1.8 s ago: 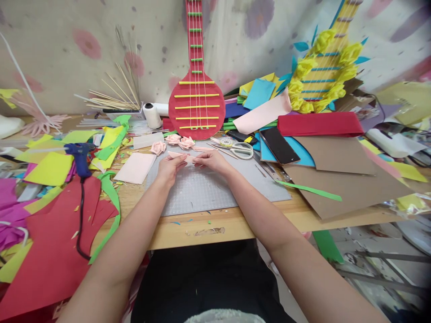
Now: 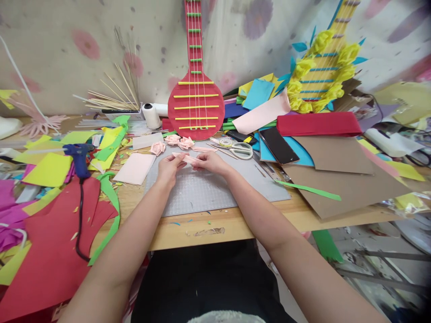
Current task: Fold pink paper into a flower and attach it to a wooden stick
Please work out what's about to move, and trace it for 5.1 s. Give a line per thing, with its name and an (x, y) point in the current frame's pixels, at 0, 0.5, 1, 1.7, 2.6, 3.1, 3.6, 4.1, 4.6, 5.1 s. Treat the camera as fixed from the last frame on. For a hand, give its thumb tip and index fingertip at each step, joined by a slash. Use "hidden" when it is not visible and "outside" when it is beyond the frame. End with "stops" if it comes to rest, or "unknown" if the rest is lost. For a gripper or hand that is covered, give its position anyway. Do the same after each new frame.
left hand: (186, 153)/(185, 154) (180, 149)/(180, 153) (167, 145)/(171, 151) (184, 156)/(172, 154) (180, 156)/(169, 155) (183, 156)/(171, 154) (187, 154)/(178, 152) stops
right hand: (190, 164)/(194, 168) (191, 166)/(194, 169) (194, 166)/(196, 169) (194, 165)/(197, 168) (203, 156)/(205, 159) (199, 154)/(199, 155) (191, 160)/(196, 165) (191, 161)/(196, 165) (192, 158)/(195, 161) (193, 156)/(196, 159)

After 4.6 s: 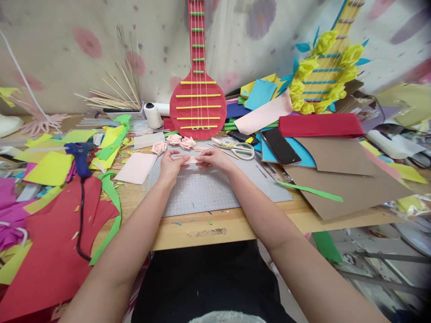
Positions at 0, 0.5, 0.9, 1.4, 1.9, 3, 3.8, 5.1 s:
pink paper folded into a narrow strip: (192, 160) (193, 159) (194, 158) (193, 158) (196, 158) (206, 149) (204, 149) (201, 149)
pale pink paper sheet: (137, 167) (137, 167) (137, 167) (137, 167) (137, 167) (139, 166) (138, 165) (186, 167)
left hand: (190, 156)/(179, 152) (189, 156)/(178, 153) (187, 156)/(176, 154) (184, 155)/(182, 150) (187, 159)/(179, 151) (148, 166)/(140, 164) (162, 161)/(157, 162) (202, 167)/(203, 168)
right hand: (194, 158)/(197, 161) (195, 156)/(198, 158) (199, 154)/(200, 154) (201, 155)/(205, 153) (206, 154)/(208, 152) (219, 150)/(216, 150) (214, 154)/(212, 154) (205, 168)/(195, 153)

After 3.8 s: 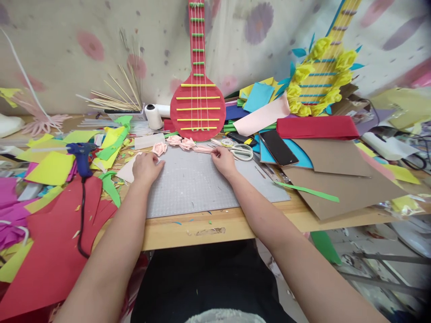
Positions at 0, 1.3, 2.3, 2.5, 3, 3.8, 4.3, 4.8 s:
pale pink paper sheet: (139, 165) (186, 168) (191, 161) stops
left hand: (162, 162)/(157, 162) (201, 168)/(202, 168) (179, 162)/(173, 156) (179, 160)/(172, 154) (179, 161)/(173, 154) (180, 161)/(182, 160) (191, 164)/(183, 159) (173, 166)/(181, 159)
right hand: (214, 155)/(211, 155) (205, 168)/(195, 154) (204, 162)/(204, 154) (205, 161)/(205, 152) (205, 161)/(205, 153) (204, 160)/(200, 157) (196, 163)/(200, 155) (207, 162)/(201, 158)

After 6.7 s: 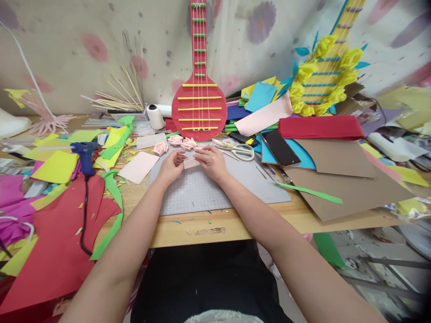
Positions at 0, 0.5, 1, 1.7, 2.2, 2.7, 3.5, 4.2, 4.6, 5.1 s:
pale pink paper sheet: (191, 161) (189, 160) (190, 160) (189, 160) (189, 159) (190, 158) (189, 158) (198, 163) (201, 165) (201, 165)
left hand: (184, 165)/(185, 154) (182, 158)/(178, 150) (182, 168)/(184, 166) (180, 170)/(181, 170) (186, 169)/(182, 170) (186, 168)/(188, 166) (179, 170)/(186, 166) (190, 170)/(194, 171) (196, 169)/(200, 162) (198, 170)/(197, 170)
right hand: (196, 158)/(191, 158) (197, 164)/(191, 165) (195, 171)/(192, 169) (192, 168)/(194, 169) (193, 168)/(195, 169) (193, 168)/(191, 166) (197, 168)/(191, 167) (208, 165)/(202, 168) (207, 170)/(202, 166) (206, 170)/(203, 170)

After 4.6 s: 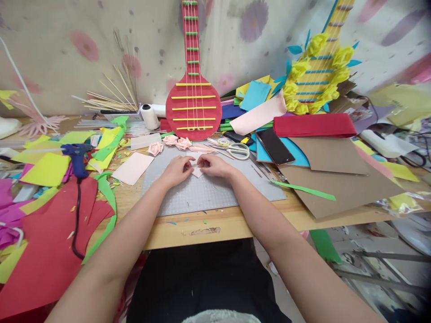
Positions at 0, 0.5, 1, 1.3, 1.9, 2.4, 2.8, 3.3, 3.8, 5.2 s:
pale pink paper sheet: (196, 165) (196, 165) (195, 165) (194, 163) (194, 163) (193, 163) (195, 165) (194, 164) (190, 165) (187, 164)
left hand: (192, 169)/(195, 162) (193, 170)/(193, 170) (194, 172)/(193, 171) (195, 174)/(193, 171) (195, 177)/(193, 171) (188, 169)/(193, 170) (180, 170)/(193, 164) (179, 169)/(190, 158) (179, 170)/(187, 163) (184, 169)/(184, 167)
right hand: (203, 170)/(198, 166) (201, 170)/(199, 170) (201, 171)/(199, 170) (200, 170)/(198, 170) (197, 170)/(198, 170) (196, 171)/(198, 170) (199, 159)/(203, 162) (215, 144)/(216, 147) (214, 147)/(215, 147) (193, 175)/(192, 167)

